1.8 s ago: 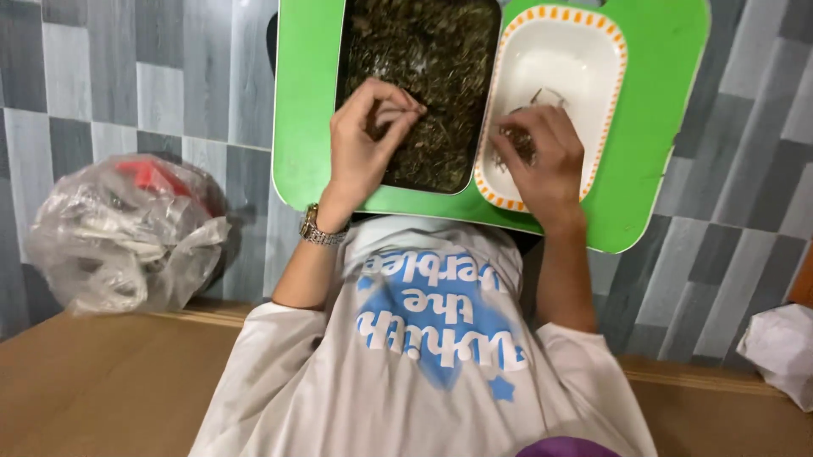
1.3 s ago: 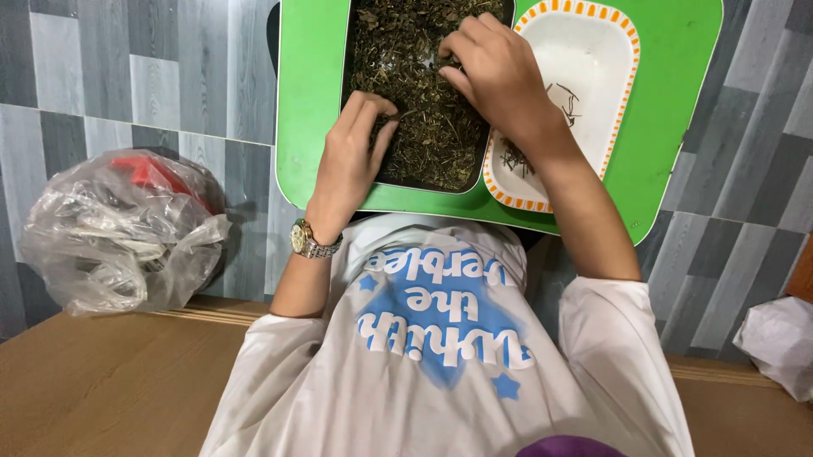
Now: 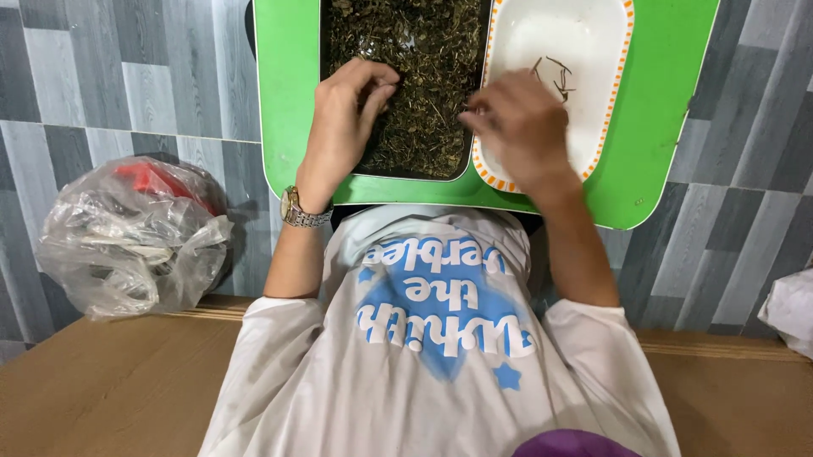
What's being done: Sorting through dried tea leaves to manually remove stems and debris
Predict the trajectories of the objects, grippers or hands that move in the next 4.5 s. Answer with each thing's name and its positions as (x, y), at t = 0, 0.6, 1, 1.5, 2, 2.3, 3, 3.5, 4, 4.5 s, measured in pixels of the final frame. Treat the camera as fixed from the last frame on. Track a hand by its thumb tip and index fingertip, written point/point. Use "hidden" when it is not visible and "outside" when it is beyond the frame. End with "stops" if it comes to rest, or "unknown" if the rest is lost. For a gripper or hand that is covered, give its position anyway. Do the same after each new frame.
thin brown tea stem: hidden hidden hidden hidden hidden hidden hidden (386, 128) (432, 108) (525, 129)
left hand: (391, 86)/(396, 82) (379, 94)/(383, 80) (382, 116)/(391, 104) (390, 123)/(395, 111) (378, 112)/(380, 105) (381, 122)/(375, 120) (385, 133)/(392, 118) (386, 136)/(390, 131) (422, 124)/(427, 114) (517, 143)/(517, 135)
right hand: (463, 114)/(478, 107) (441, 117)/(450, 117) (441, 123)/(442, 123) (441, 126)/(442, 119) (429, 125)/(440, 112) (435, 130)/(442, 122) (488, 134)/(492, 132) (472, 146)/(478, 143) (446, 112)/(438, 101) (530, 131)/(536, 122)

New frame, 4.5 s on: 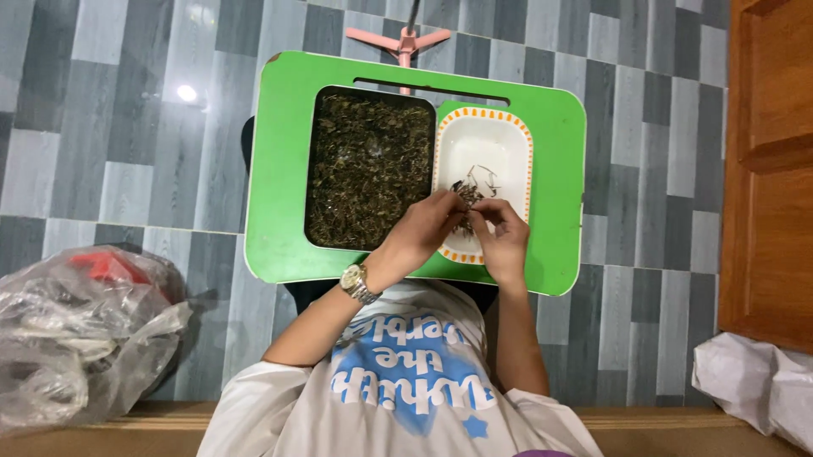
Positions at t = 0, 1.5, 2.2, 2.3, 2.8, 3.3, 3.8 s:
thin brown tea stem: (467, 208) (489, 204) hidden hidden hidden hidden hidden
left hand: (462, 216)/(462, 211) (472, 216)/(479, 213) (379, 180)/(388, 172) (375, 173)/(387, 168) (394, 148)/(380, 144) (363, 139)/(368, 143) (387, 150)/(377, 136)
right hand: (471, 211)/(474, 205) (492, 207)/(490, 206) (480, 209)/(481, 204) stops

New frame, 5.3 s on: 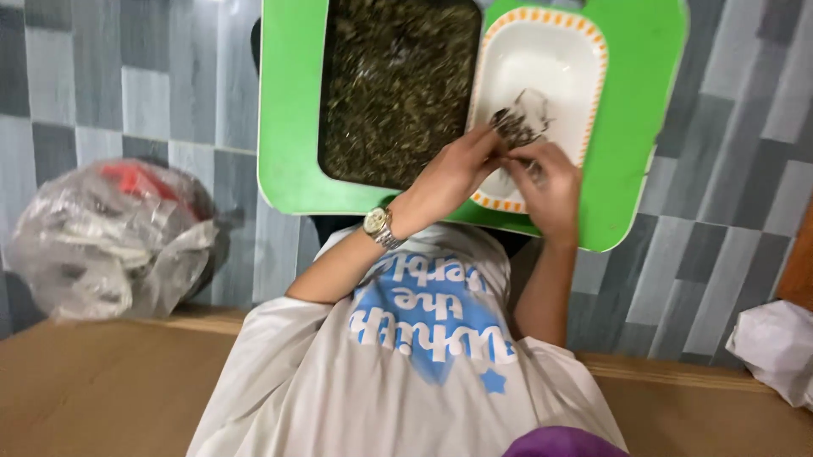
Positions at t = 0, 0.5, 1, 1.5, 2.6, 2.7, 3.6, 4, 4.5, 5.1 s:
left hand: (507, 160)/(504, 156) (407, 99)/(390, 88) (386, 99)/(398, 78) (465, 149)/(463, 143) (408, 115)/(423, 84) (400, 112)/(421, 86) (407, 60)/(401, 42) (421, 59)/(432, 53) (418, 71)/(430, 54) (393, 94)/(409, 73)

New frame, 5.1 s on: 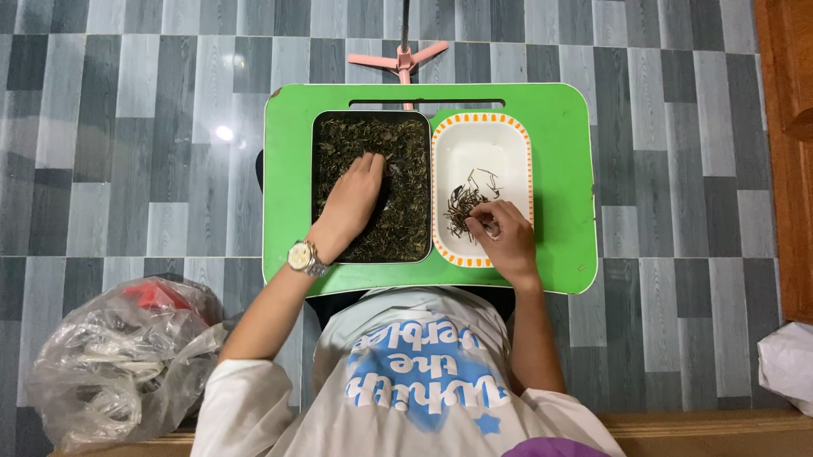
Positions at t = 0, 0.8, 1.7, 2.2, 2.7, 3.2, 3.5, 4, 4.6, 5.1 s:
thin brown tea stem: hidden hidden hidden (378, 203) (396, 220) (396, 224) (396, 224) (396, 224) (401, 230) (482, 207)
left hand: (369, 187)/(379, 169) (466, 219)/(474, 219) (373, 207)/(379, 202) (376, 209)/(379, 204) (391, 225)/(392, 216) (393, 227)/(392, 217) (392, 227)/(393, 221) (393, 225)/(391, 224) (398, 232)/(397, 230) (390, 226)/(391, 224)
right hand: (468, 219)/(473, 215) (476, 218)/(479, 222) (482, 214)/(482, 223) (475, 222)/(483, 209) (397, 229)/(398, 222) (401, 225)/(400, 225) (400, 224)/(399, 226) (402, 223)/(400, 224) (406, 229)/(401, 228) (479, 207)/(482, 216)

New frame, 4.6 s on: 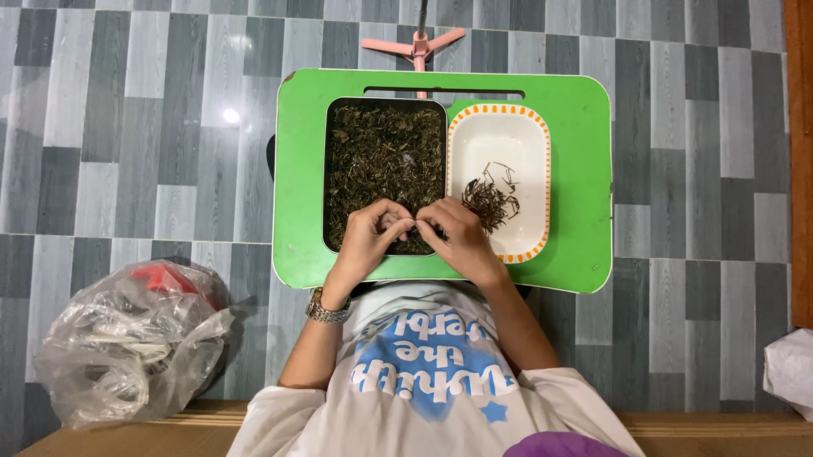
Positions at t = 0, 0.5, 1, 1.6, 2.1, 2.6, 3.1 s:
thin brown tea stem: (415, 221) (498, 200) hidden hidden hidden hidden hidden
left hand: (412, 223)/(411, 220) (404, 216)/(405, 214) (389, 212)/(374, 222) (386, 211)/(376, 187) (385, 208)/(375, 187) (353, 182)/(351, 157) (358, 185)/(357, 178)
right hand: (420, 220)/(416, 219) (496, 200)/(498, 209) (484, 193)/(496, 203) (381, 154)/(376, 143) (374, 147)/(378, 143) (414, 190)/(408, 186) (471, 222)/(479, 219)

